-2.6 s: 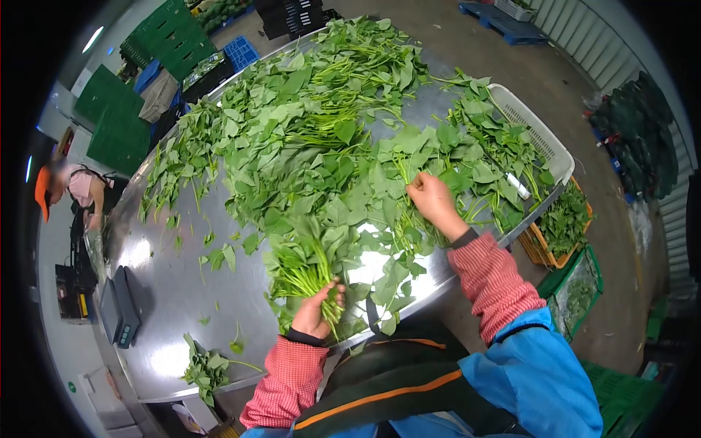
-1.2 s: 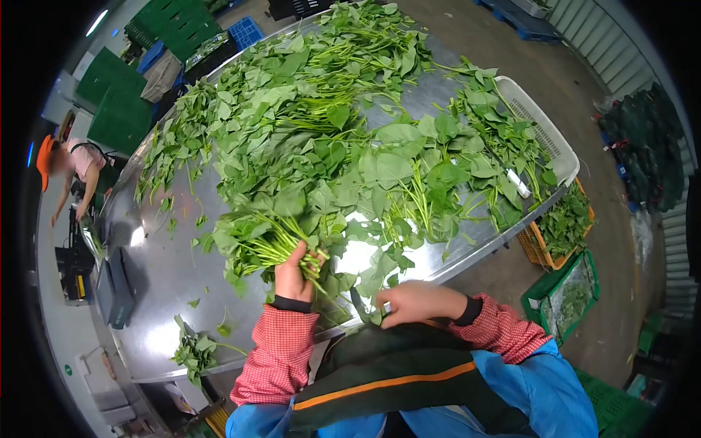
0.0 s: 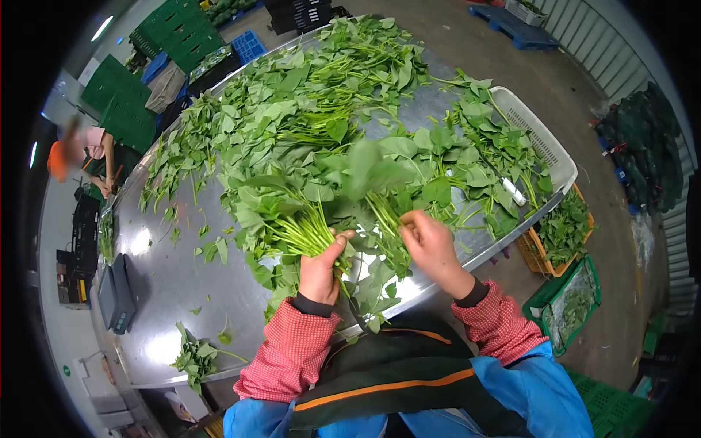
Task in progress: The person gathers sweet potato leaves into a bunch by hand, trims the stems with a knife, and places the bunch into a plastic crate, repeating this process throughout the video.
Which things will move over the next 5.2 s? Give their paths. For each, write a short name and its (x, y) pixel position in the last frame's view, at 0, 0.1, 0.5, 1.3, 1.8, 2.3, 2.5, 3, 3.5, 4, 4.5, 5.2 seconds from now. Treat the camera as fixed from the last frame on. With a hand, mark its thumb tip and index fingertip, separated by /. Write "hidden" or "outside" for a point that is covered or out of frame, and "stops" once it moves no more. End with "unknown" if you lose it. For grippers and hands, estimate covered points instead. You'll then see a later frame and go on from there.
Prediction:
large bunch of sweet potato leaves: (287, 219) (295, 216) (288, 234) (241, 242) (212, 265) (255, 270) (235, 266) (261, 267) (278, 262) (280, 260) (287, 256) (301, 232)
left hand: (344, 241)/(340, 230) (350, 239)/(346, 228) (327, 234)/(330, 233) (297, 245)/(299, 238) (245, 266)/(250, 261) (292, 276)/(300, 271) (270, 266)/(280, 263) (303, 283)/(299, 278) (316, 273)/(315, 265) (324, 268)/(317, 262) (317, 270)/(324, 270) (345, 246)/(348, 240)
right hand: (404, 230)/(406, 225) (392, 242)/(391, 238) (381, 252)/(381, 240) (348, 239)/(344, 246) (306, 291)/(306, 257) (336, 285)/(342, 282) (372, 271)/(374, 263) (349, 238)/(353, 241) (340, 284)/(342, 273) (353, 300)/(356, 297) (392, 227)/(397, 225) (375, 257)/(382, 251)

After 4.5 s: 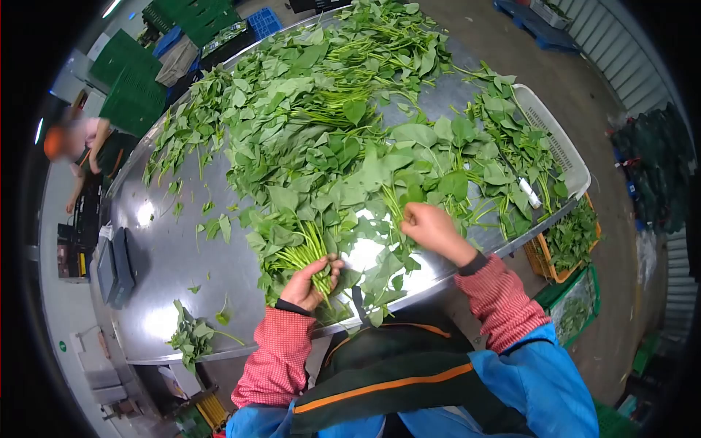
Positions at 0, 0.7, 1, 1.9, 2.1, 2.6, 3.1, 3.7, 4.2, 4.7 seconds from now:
large bunch of sweet potato leaves: (294, 241) (310, 217) (307, 218) (281, 230) (291, 231) (295, 226) (285, 225) (251, 214) (294, 230) (289, 233)
left hand: (324, 258)/(331, 258) (356, 235)/(359, 228) (348, 240)/(347, 232) (324, 241)/(323, 237) (336, 245)/(334, 240) (348, 253)/(346, 241) (333, 252)/(331, 244) (255, 259)/(243, 251) (333, 256)/(333, 249) (321, 261)/(327, 258)
right hand: (405, 218)/(410, 216) (387, 249)/(395, 244) (375, 261)/(383, 257) (373, 265)/(384, 261) (362, 264)/(369, 262) (351, 253)/(356, 246) (356, 272)/(363, 268) (394, 230)/(398, 233) (344, 272)/(347, 268) (399, 230)/(411, 226)

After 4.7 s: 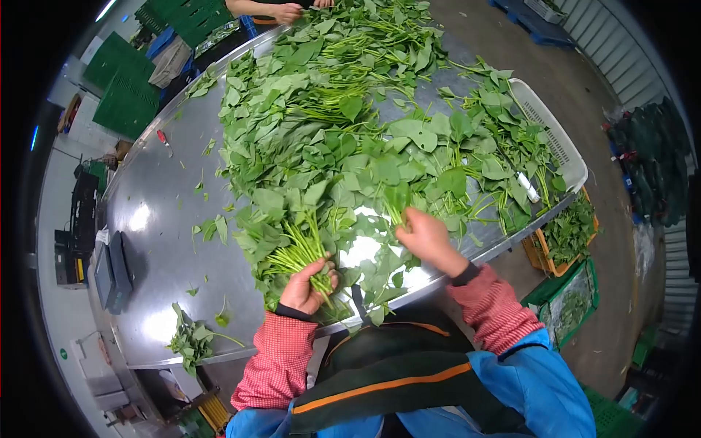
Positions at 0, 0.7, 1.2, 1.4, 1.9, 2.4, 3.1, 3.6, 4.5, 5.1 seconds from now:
large bunch of sweet potato leaves: (287, 232) (288, 213) (266, 216) (282, 218) (234, 228) (293, 236) (308, 252) (304, 249) (298, 244) (308, 247)
left hand: (320, 260)/(326, 257) (336, 230)/(340, 226) (304, 220)/(309, 222) (320, 221)/(324, 222) (279, 241)/(280, 242) (348, 261)/(345, 253) (344, 281)/(348, 271) (352, 283)/(349, 271) (337, 263)/(344, 260) (351, 277)/(352, 266)
right hand: (398, 227)/(411, 223) (414, 227)/(412, 224) (432, 229)/(438, 223) (382, 256)/(381, 243) (432, 210)/(423, 209) (377, 258)/(375, 233) (349, 274)/(358, 272) (348, 248)/(363, 243) (367, 330)/(361, 326) (356, 249)/(355, 245)

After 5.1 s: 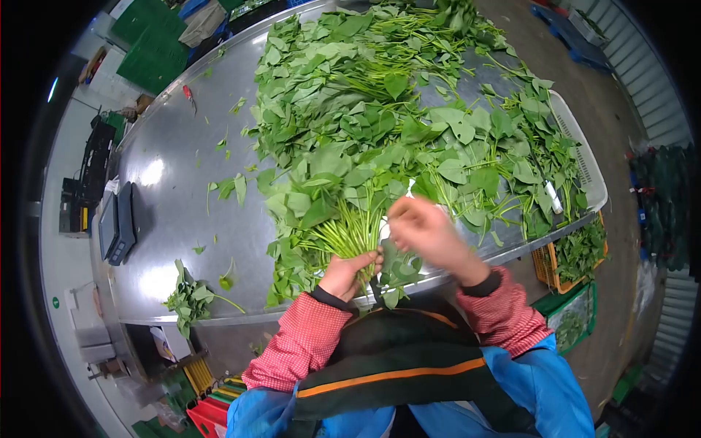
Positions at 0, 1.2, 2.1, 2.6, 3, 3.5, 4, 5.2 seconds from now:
large bunch of sweet potato leaves: (334, 217) (280, 174) (357, 195) (313, 206) (316, 202) (334, 196) (326, 186) (291, 195)
left hand: (374, 255)/(376, 243) (310, 221)/(321, 211) (381, 242)/(385, 234) (338, 237)/(343, 232) (341, 242)/(349, 234) (359, 231)/(367, 225) (383, 225)/(383, 215) (333, 227)/(338, 223)
right hand: (390, 225)/(389, 220) (396, 270)/(403, 264) (402, 221)/(405, 231) (428, 220)/(437, 219) (465, 187)/(463, 187) (449, 194)/(455, 192) (431, 212)/(437, 214) (416, 256)/(424, 249)

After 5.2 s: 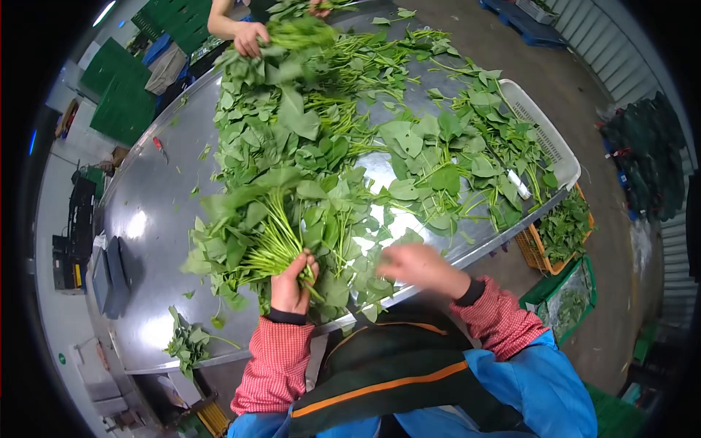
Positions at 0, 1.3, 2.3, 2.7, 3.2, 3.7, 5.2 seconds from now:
large bunch of sweet potato leaves: (257, 232) (262, 237) (242, 241) (300, 239) (281, 242) (282, 241) (254, 250)
left hand: (300, 255)/(304, 251) (294, 254)/(298, 254) (278, 245)/(284, 243) (329, 268)/(337, 267) (306, 268)/(311, 264) (313, 262)/(320, 258) (274, 282)/(275, 273)
right hand: (382, 270)/(390, 262) (408, 205)/(419, 205) (375, 284)/(382, 275) (350, 291)/(350, 283) (405, 216)/(412, 216) (407, 186)/(416, 182) (284, 298)/(287, 287)

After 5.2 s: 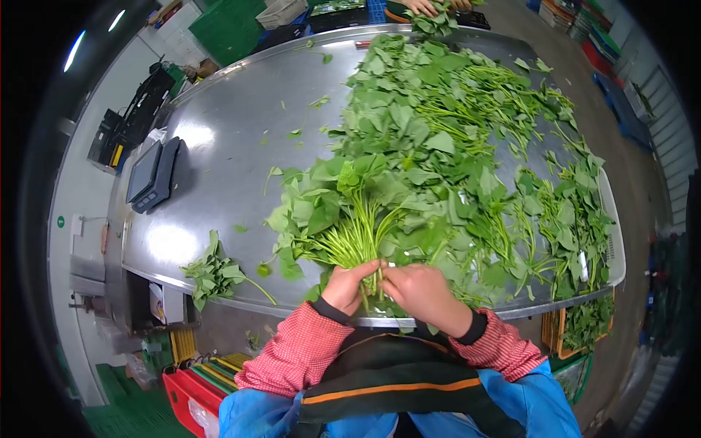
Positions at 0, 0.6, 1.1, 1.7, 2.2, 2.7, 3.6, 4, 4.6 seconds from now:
large bunch of sweet potato leaves: (345, 219) (279, 233) (235, 165) (210, 185) (210, 178) stops
small bunch of sweet potato leaves: hidden hidden hidden hidden hidden (485, 216) (462, 204) (436, 201) (421, 206)
left hand: (377, 263)/(379, 254) (217, 278)/(226, 275) (174, 268)/(188, 265) (187, 276)/(197, 268) (265, 280)/(278, 266) (440, 300)/(449, 296) (488, 229)/(484, 239) (462, 217)/(461, 226) (430, 230)/(431, 234)
right hand: (384, 283)/(392, 274) (226, 269)/(193, 241) (193, 174)/(180, 165) (179, 213)/(172, 203) (276, 253)/(275, 241) (493, 258)/(496, 260) (494, 249)/(506, 242) (476, 252)/(482, 251) (528, 239)/(532, 241)

